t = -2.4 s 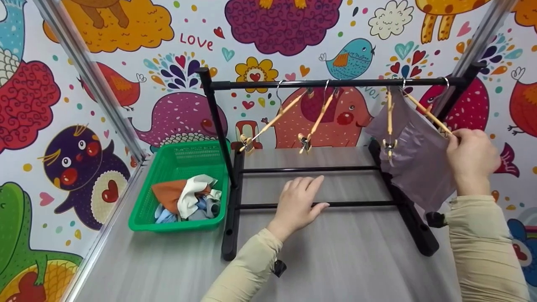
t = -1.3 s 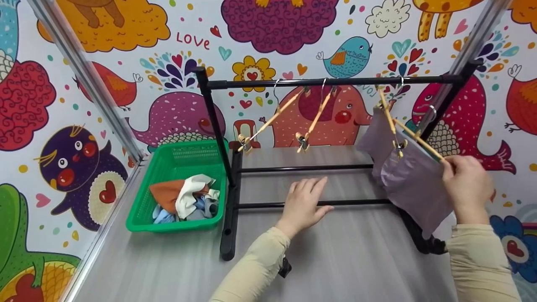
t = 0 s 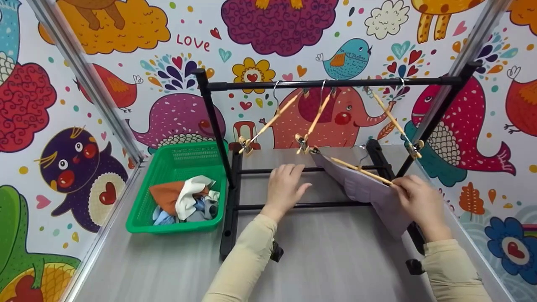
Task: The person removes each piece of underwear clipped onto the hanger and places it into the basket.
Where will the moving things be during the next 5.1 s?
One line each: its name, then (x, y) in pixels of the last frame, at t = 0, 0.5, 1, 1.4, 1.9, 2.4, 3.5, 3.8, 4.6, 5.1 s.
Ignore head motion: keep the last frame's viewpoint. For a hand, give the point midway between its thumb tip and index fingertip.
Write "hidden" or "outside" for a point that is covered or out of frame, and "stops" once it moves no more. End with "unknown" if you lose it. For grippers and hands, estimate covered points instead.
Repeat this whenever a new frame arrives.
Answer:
lilac underwear: (369, 190) (355, 192) (345, 195) (342, 196) (338, 197) (329, 197) (307, 196) (304, 201) (300, 210) (298, 215)
wooden clip hanger: (359, 170) (347, 176) (338, 183) (337, 185) (336, 186) (328, 186) (309, 181) (306, 186) (301, 197) (300, 200)
left hand: (307, 179) (302, 171) (299, 174) (293, 181) (289, 185) (284, 187) (263, 183) (261, 187) (259, 198) (258, 203)
right hand: (393, 189) (382, 192) (374, 195) (373, 195) (370, 194) (363, 192) (343, 186) (340, 190) (333, 201) (331, 206)

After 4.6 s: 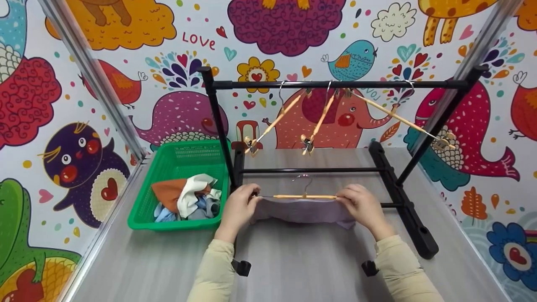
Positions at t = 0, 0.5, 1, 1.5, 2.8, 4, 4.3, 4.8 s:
lilac underwear: (302, 211) (301, 215) (300, 217) (300, 217) (298, 220) stops
left hand: (261, 198) (260, 202) (260, 204) (260, 204) (259, 201) (277, 202) (280, 205) (280, 206)

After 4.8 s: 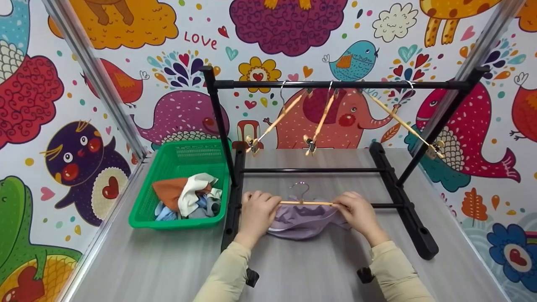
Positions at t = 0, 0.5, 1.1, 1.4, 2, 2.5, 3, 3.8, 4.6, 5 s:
right hand: (332, 209) (332, 209) (332, 206) (335, 204) (339, 204) (340, 205) (339, 207) (339, 201) (337, 200) (331, 201)

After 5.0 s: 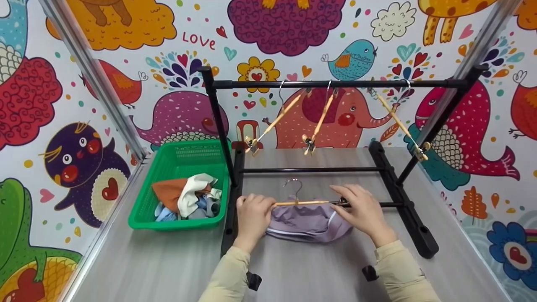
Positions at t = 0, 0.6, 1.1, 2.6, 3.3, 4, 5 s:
wooden clip hanger: (297, 203) (298, 204) (300, 205) (302, 209) (317, 206) (332, 202) (337, 207)
left hand: (275, 207) (277, 208) (278, 210) (283, 211) (285, 210) (290, 219) (298, 230)
right hand: (330, 201) (322, 205) (319, 207) (325, 212) (339, 214) (355, 217) (358, 223)

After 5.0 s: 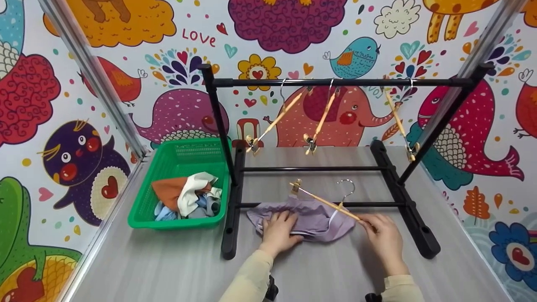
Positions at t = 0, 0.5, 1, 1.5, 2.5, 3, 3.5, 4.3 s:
lilac underwear: (304, 221) (305, 221) (305, 221) (306, 222) (307, 221) (308, 220) (298, 218) (264, 204)
wooden clip hanger: (338, 207) (338, 207) (338, 209) (338, 208) (343, 210) (347, 209) (348, 209) (358, 207)
left hand: (299, 230) (298, 232) (294, 234) (290, 232) (286, 237) (281, 230) (276, 217) (250, 188)
right hand: (360, 223) (359, 223) (359, 224) (360, 224) (364, 225) (367, 225) (370, 225) (380, 225)

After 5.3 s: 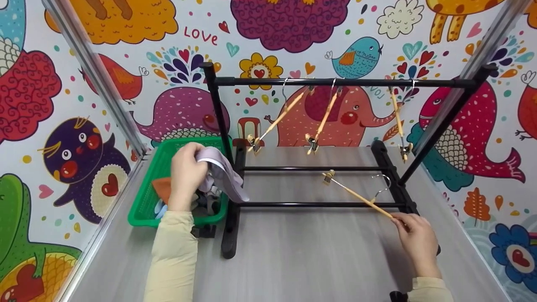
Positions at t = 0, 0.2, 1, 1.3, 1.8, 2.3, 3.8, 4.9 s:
lilac underwear: (221, 173) (210, 169) (192, 181) (199, 190) (198, 189) (194, 193) (190, 197) (190, 197)
wooden clip hanger: (369, 203) (372, 202) (379, 197) (379, 197) (385, 193) (393, 186) (426, 162) (452, 131)
left hand: (201, 159) (188, 156) (169, 168) (182, 182) (202, 193) (207, 203) (232, 200) (262, 212)
right hand: (393, 222) (394, 221) (401, 215) (402, 215) (406, 210) (416, 203) (453, 181) (489, 155)

